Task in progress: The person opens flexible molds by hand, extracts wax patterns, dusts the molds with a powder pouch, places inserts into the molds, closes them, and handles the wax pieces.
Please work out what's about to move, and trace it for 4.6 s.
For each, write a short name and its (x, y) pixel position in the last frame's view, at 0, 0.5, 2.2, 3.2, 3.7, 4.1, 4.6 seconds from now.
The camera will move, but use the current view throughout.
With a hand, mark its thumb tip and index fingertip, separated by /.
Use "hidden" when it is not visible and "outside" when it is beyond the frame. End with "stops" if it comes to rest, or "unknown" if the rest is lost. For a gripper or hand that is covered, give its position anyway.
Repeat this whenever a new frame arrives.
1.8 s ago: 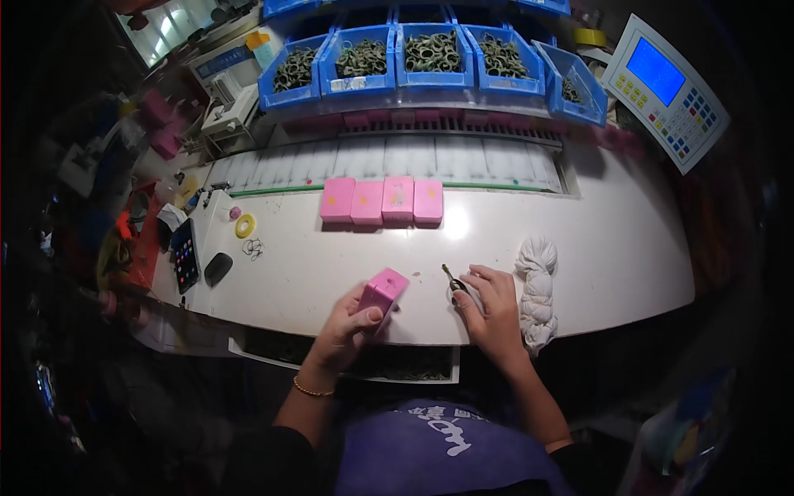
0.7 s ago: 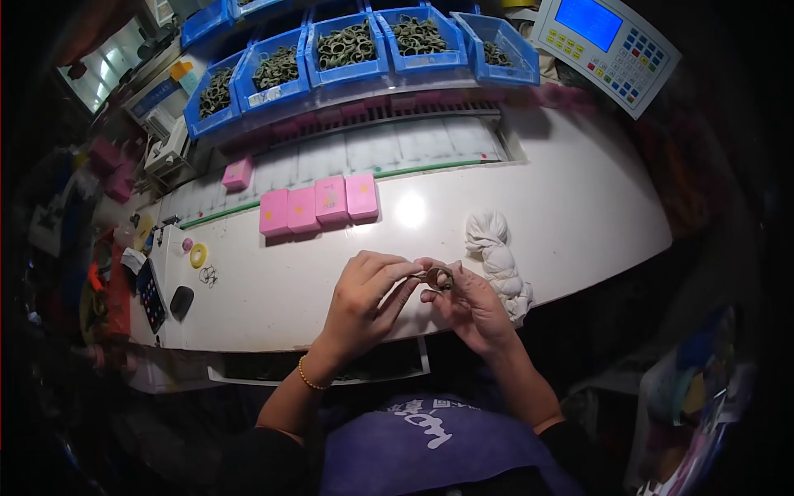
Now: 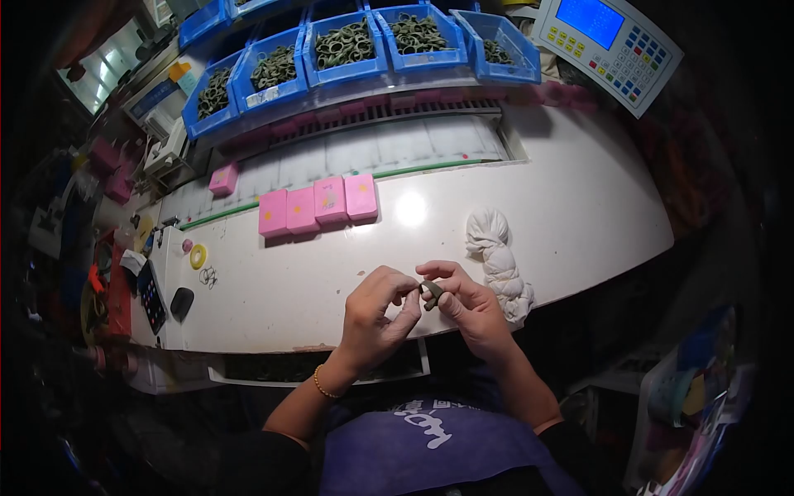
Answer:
white drawer of wax scraps: (318, 366) (318, 366) (318, 366) (331, 364) (338, 363) (332, 362) (323, 362)
left hand: (415, 294)/(417, 288) (391, 355)/(388, 348) unknown

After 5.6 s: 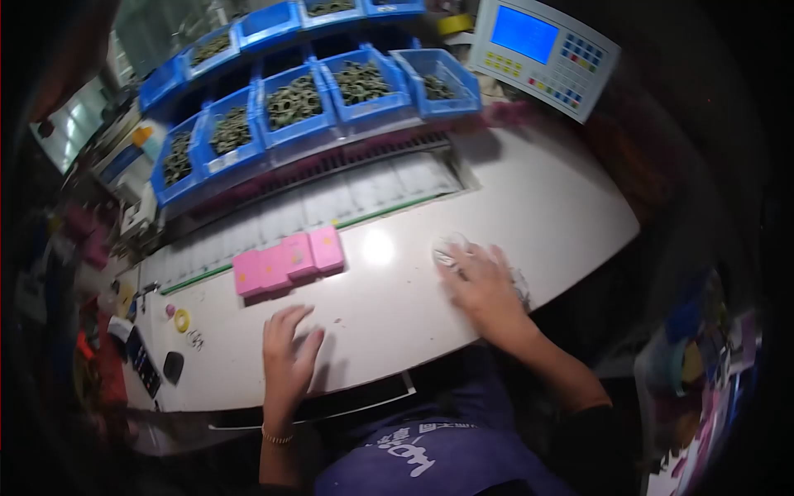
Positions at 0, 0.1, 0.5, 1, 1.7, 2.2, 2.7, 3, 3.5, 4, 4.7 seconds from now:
pink rubber mold: (326, 249) (326, 249) (360, 268) (384, 333) (397, 334) (398, 333) (393, 338) (395, 335) (388, 337) (393, 340) (387, 337)
white cloth powder pouch: (478, 268) (474, 265) (489, 254) stops
left hand: (319, 333)/(309, 312) (325, 299)/(305, 266) (369, 297)/(352, 243) (403, 347)/(374, 302) (406, 348)/(392, 314) (407, 346)/(389, 318) (404, 349)/(387, 322) (406, 349)/(389, 321) (401, 353)/(375, 311) (396, 338)/(386, 304) (389, 336)/(380, 313)
right hand: (456, 295)/(437, 269) (475, 284)/(457, 264) (436, 298)/(435, 265) (399, 352)/(392, 313) (401, 351)/(393, 307) (410, 342)/(406, 319) (385, 320)/(378, 309) (398, 308)/(380, 304) (399, 315)/(384, 301) stops

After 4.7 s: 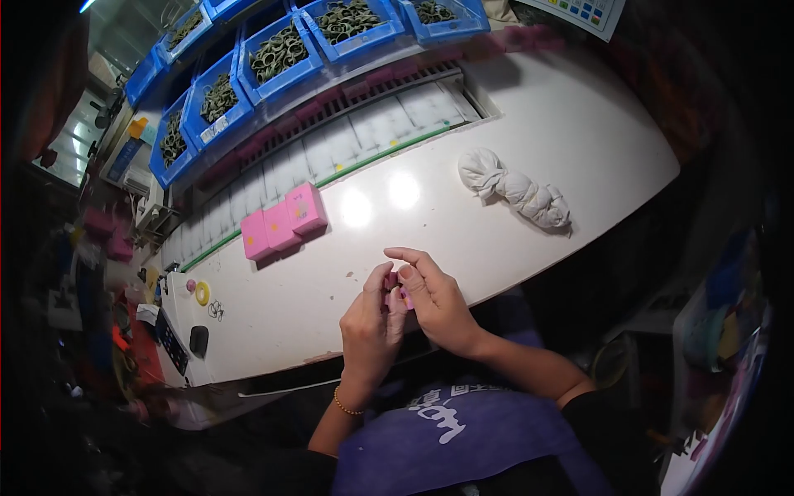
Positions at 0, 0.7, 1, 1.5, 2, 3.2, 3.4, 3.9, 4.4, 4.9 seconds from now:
pink rubber mold: (397, 291) (392, 294) (394, 284) (400, 284) (395, 281) (371, 300) (359, 304) (355, 309) (377, 302) (352, 284)
green wax ring pattern: hidden hidden (374, 289) (379, 283) (403, 279) (398, 238) stops
white cloth powder pouch: (515, 190) (515, 190) (515, 190) (515, 190) (515, 190) (515, 190) (515, 190) (499, 184) (407, 268) (467, 278)
left hand: (400, 291)/(388, 265) (391, 291)/(379, 267) (366, 287)/(363, 266) (362, 282)/(374, 284) (388, 278)/(390, 293) (314, 279)/(351, 272) (287, 279)/(364, 261) (314, 259)/(374, 273) (335, 244)/(383, 249) (308, 251)/(353, 253)
right hand: (404, 271)/(388, 255) (403, 271)/(391, 257) (423, 258)/(409, 252) (441, 283)/(428, 256) (410, 294)/(405, 266) (418, 313)/(408, 265) (408, 326)/(405, 262) (512, 205)/(500, 168) (423, 307)/(389, 302) (476, 313)/(438, 284)

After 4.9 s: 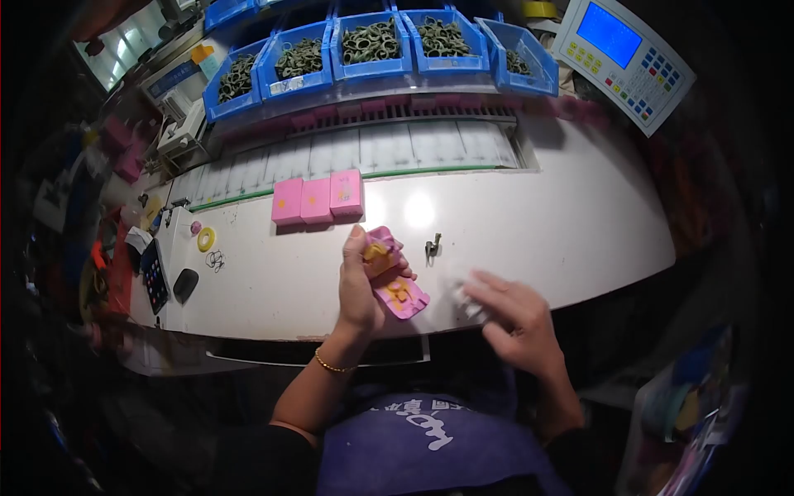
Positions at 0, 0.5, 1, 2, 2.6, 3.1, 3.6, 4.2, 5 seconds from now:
pink rubber mold: (391, 273) (428, 279) (440, 297) (426, 294) (289, 160) (268, 159) stops
green wax ring pattern: (433, 247) (433, 247) (433, 247) (433, 247) (442, 249) (453, 251) (430, 299) (426, 297) (434, 289)
white cloth powder pouch: (478, 301) (533, 265) stops
left hand: (355, 231)/(394, 247) (389, 248)/(428, 259) (437, 325)/(444, 298) (420, 322)/(422, 285) (308, 173)/(286, 157) (361, 224)/(360, 206) (434, 321)/(439, 287) (434, 314)/(429, 289) (436, 300)/(436, 303)
right hand: (487, 330)/(464, 295) (438, 296)/(433, 281) (451, 323)/(437, 276) (435, 311)/(434, 274) (447, 256)/(442, 235) (451, 262)/(450, 254) (439, 302)/(430, 317) (442, 310)/(446, 300) (456, 292)/(455, 319)

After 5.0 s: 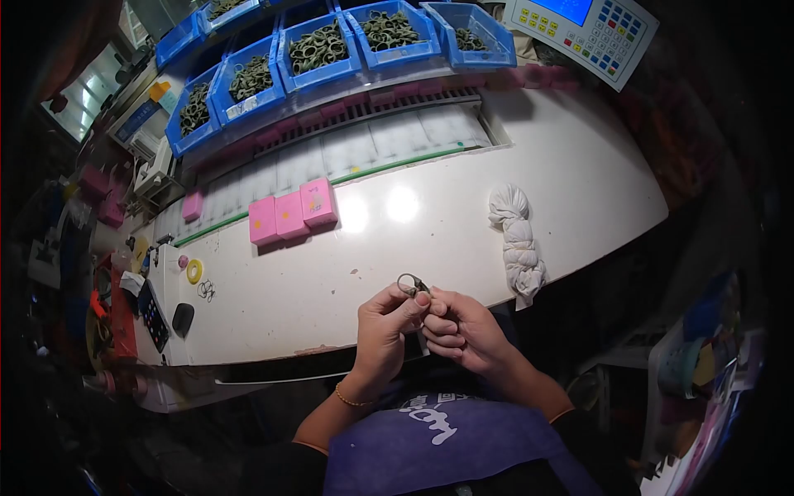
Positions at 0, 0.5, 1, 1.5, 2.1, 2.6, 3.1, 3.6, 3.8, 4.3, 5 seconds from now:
pink rubber mold: (319, 203) (319, 203) (319, 203) (319, 203) (319, 203) (319, 203) (319, 203) (319, 203) (319, 203) (319, 203) (355, 213)
green wax ring pattern: (413, 285) (417, 286) (413, 283) (410, 285) (420, 293) (434, 325) (416, 316) (362, 290) (347, 274) hidden hidden
left hand: (419, 296)/(419, 299) (420, 294)/(418, 302) (411, 292)/(420, 296) (413, 296)/(411, 303) (415, 309)/(414, 307) (421, 324)/(427, 311) (403, 320)/(404, 312) (366, 300)/(362, 300) (350, 285)/(349, 286) (266, 97)/(254, 109) (397, 233)/(380, 193)
right hand: (438, 285)/(441, 313) (437, 307)/(445, 301) (446, 306)/(442, 317) (434, 307)/(437, 289) (432, 299)/(430, 318) (439, 317)/(450, 330) (424, 319)/(417, 330) (401, 350)/(408, 344) (456, 278)/(454, 271) (463, 259)/(463, 255) (576, 182)/(580, 173)

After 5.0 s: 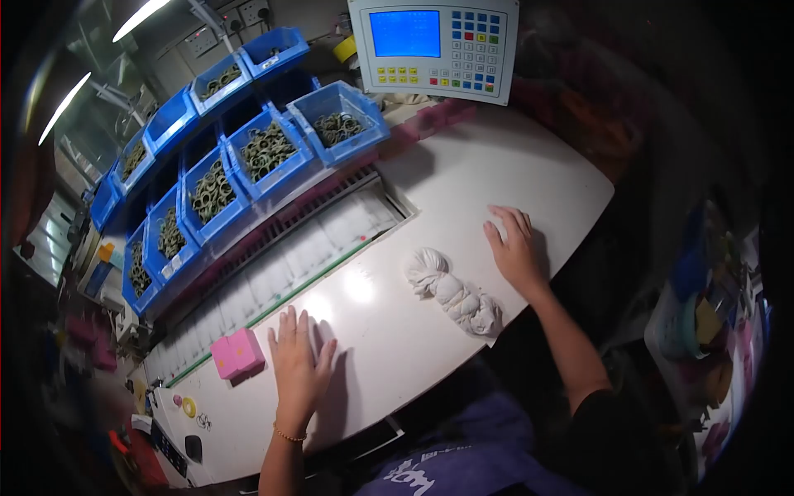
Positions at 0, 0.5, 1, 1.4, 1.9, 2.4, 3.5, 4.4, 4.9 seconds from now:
pink rubber mold: (289, 337) (289, 344) (289, 351) (289, 357) (289, 357) (289, 357) (344, 414) stops
row of pink and tan rubber molds: (424, 124) (425, 121) (417, 128) (472, 177) (475, 197) stops
white drawer of wax scraps: (329, 456) (329, 456) (329, 456) (329, 456) (329, 456) (319, 457) (302, 476) stops
left hand: (330, 344)/(303, 314) (398, 171)/(379, 140) (403, 157)/(381, 141) (467, 217)/(432, 192) (382, 396)/(378, 383) (380, 448)/(369, 437) (362, 426)/(322, 409) (353, 421)/(322, 406) (352, 418)/(319, 407)
right hand: (488, 226)/(490, 215) (459, 119)/(461, 107) (448, 101)/(449, 88) (493, 147)/(493, 144) (496, 261)/(495, 245) (314, 387)/(287, 326) (368, 352)/(360, 319) (345, 432)/(319, 411) (343, 429)/(327, 414)

